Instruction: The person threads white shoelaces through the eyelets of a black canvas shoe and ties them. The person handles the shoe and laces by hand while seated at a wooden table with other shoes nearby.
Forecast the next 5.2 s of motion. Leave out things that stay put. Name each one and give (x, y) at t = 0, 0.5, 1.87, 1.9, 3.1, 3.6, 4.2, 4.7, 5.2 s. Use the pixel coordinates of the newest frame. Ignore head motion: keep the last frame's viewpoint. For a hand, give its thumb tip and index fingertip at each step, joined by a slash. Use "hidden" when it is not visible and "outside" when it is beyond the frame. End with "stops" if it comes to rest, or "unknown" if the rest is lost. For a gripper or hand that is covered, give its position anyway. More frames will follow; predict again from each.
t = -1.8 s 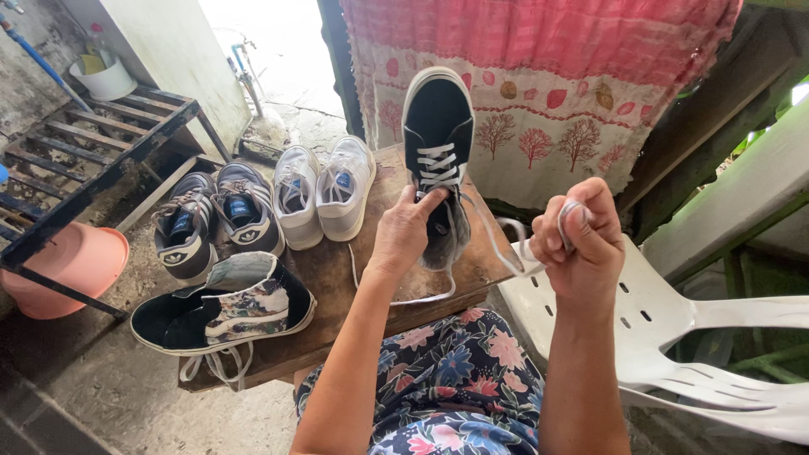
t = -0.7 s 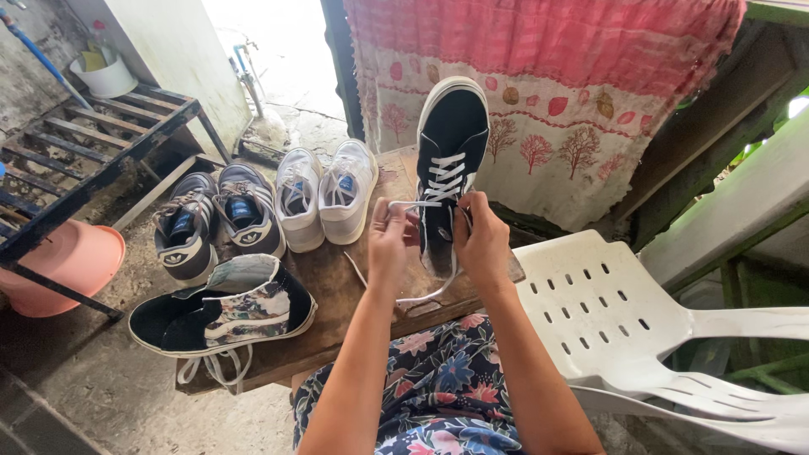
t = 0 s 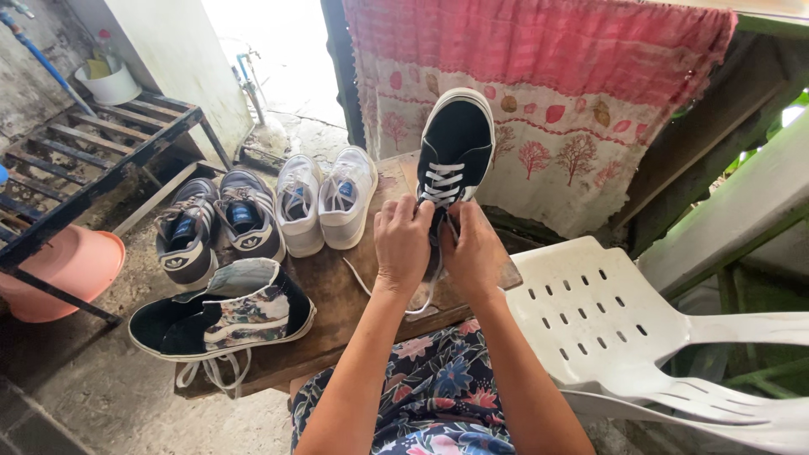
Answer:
black canvas high-top shoe: (450, 174) (466, 180) (402, 189) (399, 188) (397, 184) (395, 177) (408, 183) (437, 177) (436, 180)
white shoelace: (442, 188) (446, 195) (396, 202) (395, 202) (400, 197) (403, 188) (419, 195) (435, 187) (437, 199)
left hand: (424, 218)/(430, 205) (319, 197)/(317, 203) (382, 226)/(374, 225) (397, 229)/(387, 226) (403, 239)/(379, 235) (414, 224)/(407, 221) (409, 227)/(405, 219) (417, 225)/(417, 219) (414, 225)/(413, 223)
right hand: (445, 222)/(453, 209) (453, 217)/(465, 202) (418, 228)/(423, 215) (418, 228)/(423, 215) (432, 219)/(437, 205) (424, 226)/(412, 206) (464, 193)/(464, 193) (430, 221)/(434, 216) (501, 191)/(488, 202)

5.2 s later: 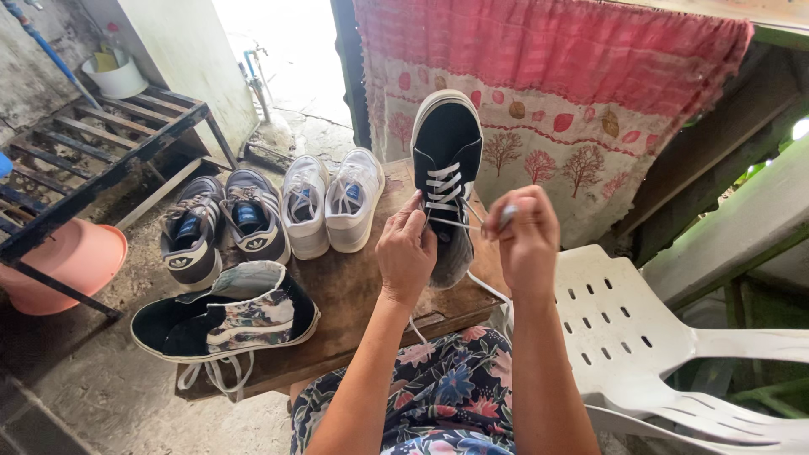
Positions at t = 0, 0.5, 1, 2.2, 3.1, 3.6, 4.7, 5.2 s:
black canvas high-top shoe: (446, 182) (454, 180) (460, 186) (379, 189) (408, 175) (414, 191) (449, 183) (498, 177)
white shoelace: (449, 201) (450, 193) (451, 203) (410, 204) (417, 182) (419, 197) (448, 197) (495, 185)
left hand: (423, 227)/(421, 224) (425, 227)/(424, 217) (424, 228)/(422, 217) (385, 226)/(381, 224) (432, 212)/(433, 207) (395, 215)/(404, 212) (370, 217)/(377, 225) (466, 211)/(468, 197)
right hand: (514, 195)/(500, 206) (439, 219)/(441, 213) (461, 206)/(456, 213) (499, 213)/(488, 213) (447, 214)/(456, 215) (462, 206)/(470, 206) (488, 209)/(492, 223) (481, 221)/(485, 230)

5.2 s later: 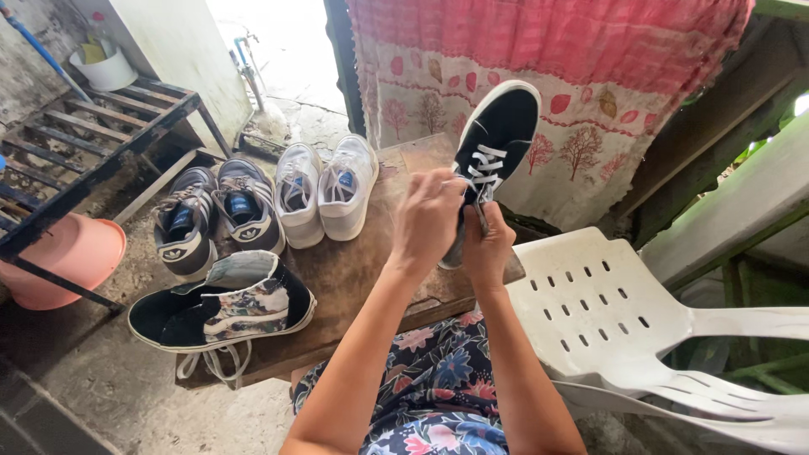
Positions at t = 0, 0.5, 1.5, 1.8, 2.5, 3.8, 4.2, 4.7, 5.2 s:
black canvas high-top shoe: (488, 164) (442, 163) (429, 168) (407, 181) (389, 193) (452, 173) (476, 182) (426, 178) (434, 177)
white shoelace: (484, 172) (443, 172) (429, 173) (410, 191) (404, 196) (452, 179) (470, 187) (429, 184) (429, 180)
left hand: (456, 199)/(457, 185) (442, 203)/(443, 202) (439, 206)/(443, 202) (366, 218)/(364, 210) (422, 230)/(391, 212) (428, 223)/(432, 194) (435, 219)/(443, 181) (398, 223)/(399, 172) (409, 222)/(408, 177)
right hand: (472, 209)/(476, 218) (464, 209)/(467, 207) (451, 213)/(455, 214) (443, 212)/(450, 215) (440, 222)/(446, 219) (447, 203)/(450, 198) (451, 211)/(458, 206) (467, 185)/(469, 188) (418, 214)/(419, 199)

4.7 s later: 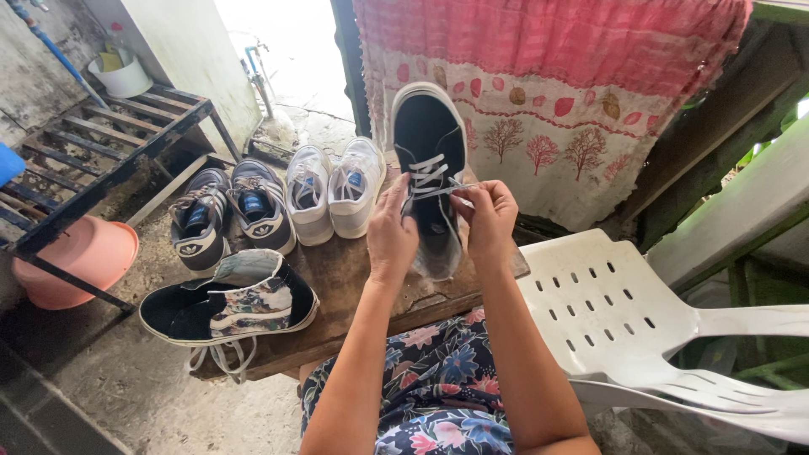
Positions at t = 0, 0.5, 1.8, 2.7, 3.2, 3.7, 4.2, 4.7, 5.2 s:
black canvas high-top shoe: (430, 174) (437, 173) (442, 171) (433, 175) (437, 174) (430, 171) (434, 172) (436, 173) (447, 181)
left hand: (402, 219)/(403, 168) (413, 218)/(412, 174) (418, 218)/(417, 172) (407, 216)/(409, 171) (409, 220)/(408, 173) (412, 218)/(403, 173) (412, 213)/(403, 172) (411, 222)/(406, 174) (417, 222)/(416, 177)
right hand: (469, 182)/(472, 185) (422, 209)/(423, 195) (429, 215)/(435, 193) (459, 187)/(457, 203) (430, 201)/(427, 206) (425, 205)/(434, 195) (418, 201)/(421, 201) (447, 185)/(442, 200) (450, 189)/(452, 211)

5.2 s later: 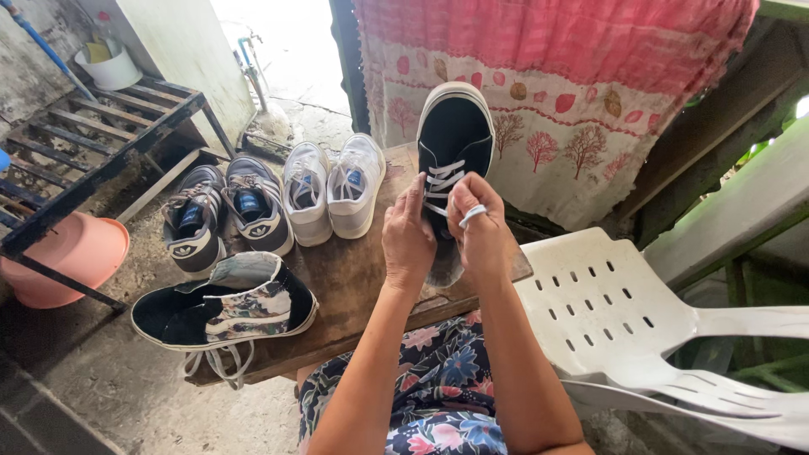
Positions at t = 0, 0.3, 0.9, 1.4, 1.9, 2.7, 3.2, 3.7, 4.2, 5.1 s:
black canvas high-top shoe: (451, 174) (463, 177) (457, 171) (450, 165) (431, 167) (434, 167) (444, 159) (450, 163) (416, 171) (447, 166)
white shoelace: (446, 187) (454, 188) (451, 182) (445, 173) (428, 177) (437, 170) (441, 161) (446, 171) (424, 171) (441, 173)
left hand: (420, 216)/(419, 170) (422, 215)/(428, 168) (417, 214)/(420, 174) (417, 206)/(414, 168) (402, 212)/(401, 177) (413, 210)/(414, 177) (442, 199)/(445, 175) (413, 191)/(418, 178) (443, 187)/(440, 184) (399, 198)/(396, 193)
right hand: (455, 183)/(457, 205) (436, 216)/(446, 230) (437, 206)/(450, 198) (426, 202)/(432, 194) (433, 208)/(435, 206) (450, 226)/(468, 194) (457, 214)/(461, 194) (483, 199)/(486, 189) (464, 205)/(463, 195) (466, 192)/(469, 190)

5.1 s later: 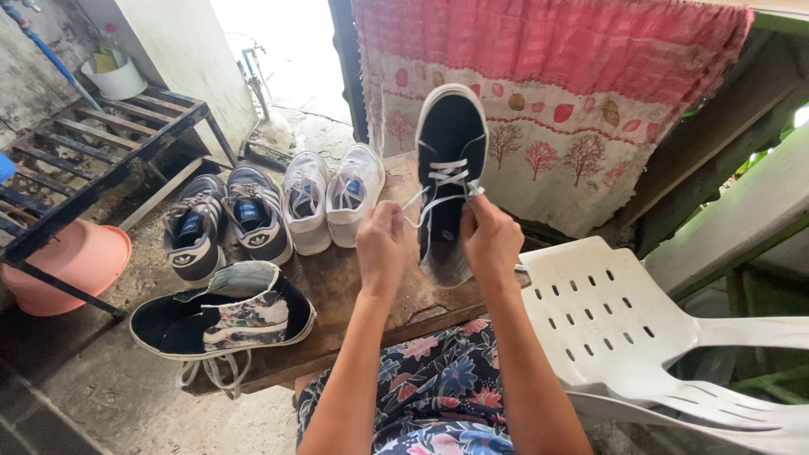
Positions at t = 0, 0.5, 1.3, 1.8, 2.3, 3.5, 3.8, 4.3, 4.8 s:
black canvas high-top shoe: (449, 179) (426, 191) (451, 181) (460, 180) (449, 183) (458, 182) (454, 180) (468, 181) (452, 187)
white shoelace: (442, 187) (429, 193) (451, 184) (430, 205) (448, 189) (456, 188) (453, 184) (463, 187) (452, 194)
left hand: (401, 211)/(399, 206) (429, 216)/(433, 216) (455, 213)/(457, 212) (317, 227)/(316, 221) (447, 212)/(442, 201) (460, 225)/(434, 207) (432, 223)/(431, 199) (441, 212)/(438, 209) (423, 218)/(426, 206)

